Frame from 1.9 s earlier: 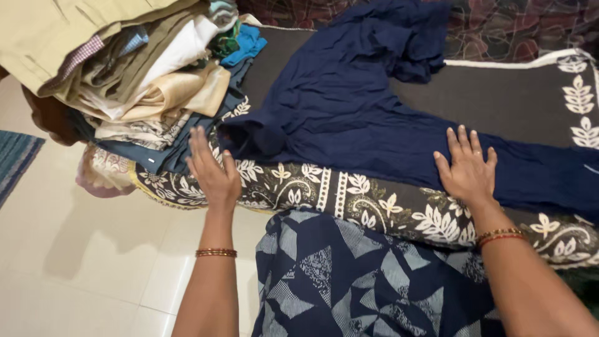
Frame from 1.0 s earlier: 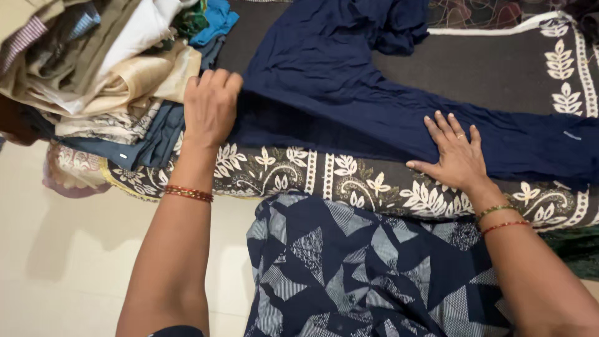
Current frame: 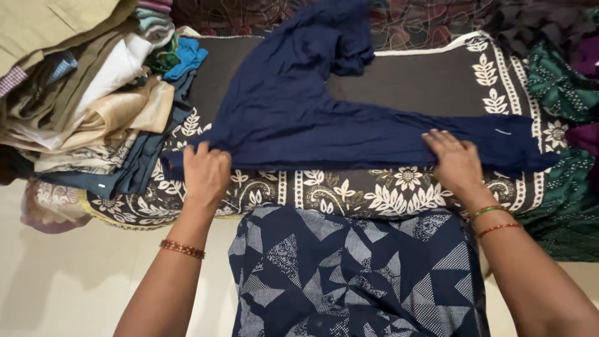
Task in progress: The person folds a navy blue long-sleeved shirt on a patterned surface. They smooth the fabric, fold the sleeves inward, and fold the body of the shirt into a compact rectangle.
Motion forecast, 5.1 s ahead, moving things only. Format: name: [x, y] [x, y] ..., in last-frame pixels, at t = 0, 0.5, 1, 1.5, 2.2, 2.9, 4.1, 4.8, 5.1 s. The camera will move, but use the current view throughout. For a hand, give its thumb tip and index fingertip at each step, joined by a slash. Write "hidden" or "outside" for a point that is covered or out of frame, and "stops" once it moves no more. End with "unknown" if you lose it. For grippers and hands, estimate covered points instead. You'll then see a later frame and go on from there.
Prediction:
navy blue long-sleeved shirt: [295, 105] [310, 127] [318, 133] [313, 107] [306, 110] [295, 111] [313, 86] [350, 93] [333, 127]
left hand: [223, 158]/[222, 163] [244, 191]/[242, 196] [317, 221]/[311, 183] [260, 200]/[258, 192] [254, 194]/[250, 196] [287, 176]/[281, 153] [222, 85]/[224, 79] [253, 91]/[271, 75] [234, 158]/[253, 134]
right hand: [441, 167]/[426, 133] [525, 157]/[525, 147] [596, 117]/outside outside [325, 23]/[317, 6] [312, 162]/[293, 140] [400, 77]/[401, 54] [421, 134]/[418, 121] [395, 169]/[387, 150]

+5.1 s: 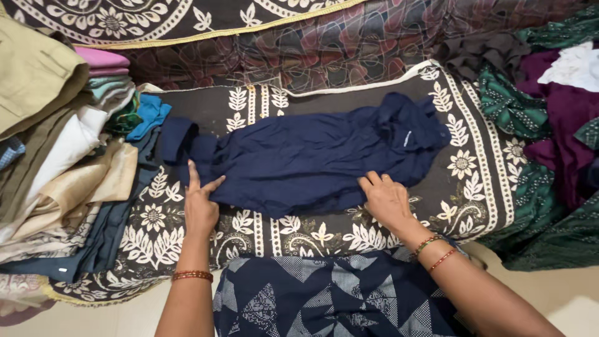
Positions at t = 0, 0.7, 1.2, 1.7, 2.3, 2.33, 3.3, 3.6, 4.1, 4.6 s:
left hand: [207, 203]/[224, 177] [326, 175]/[316, 152] [329, 179]/[318, 155] [327, 181]/[307, 160] [327, 182]/[307, 162] [327, 182]/[308, 160] [328, 183]/[311, 161] stops
right hand: [371, 197]/[361, 179] [420, 132]/[454, 131] [368, 143]/[366, 120] [367, 157]/[401, 124] [423, 163]/[431, 161] [421, 162]/[428, 159] [392, 135]/[410, 136] [414, 133]/[426, 134] [413, 141]/[428, 145] [439, 135]/[458, 122]

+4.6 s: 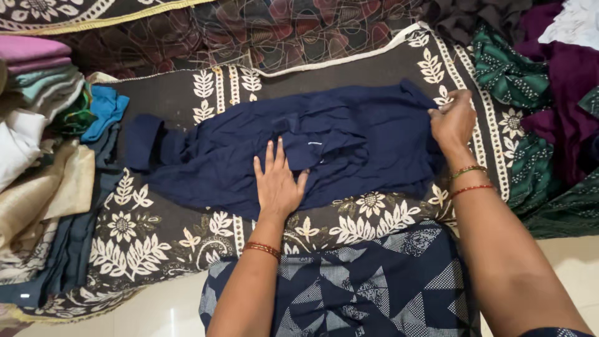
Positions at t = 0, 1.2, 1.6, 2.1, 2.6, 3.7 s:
left hand: [306, 174]/[290, 148] [302, 174]/[288, 143] [311, 171]/[291, 141] [310, 177]/[293, 136] [323, 183]/[285, 141] [323, 183]/[285, 143]
right hand: [427, 111]/[448, 96] [297, 183]/[276, 148] [406, 117]/[433, 90] [284, 172]/[281, 139] [374, 128]/[385, 102] [351, 124]/[364, 95]

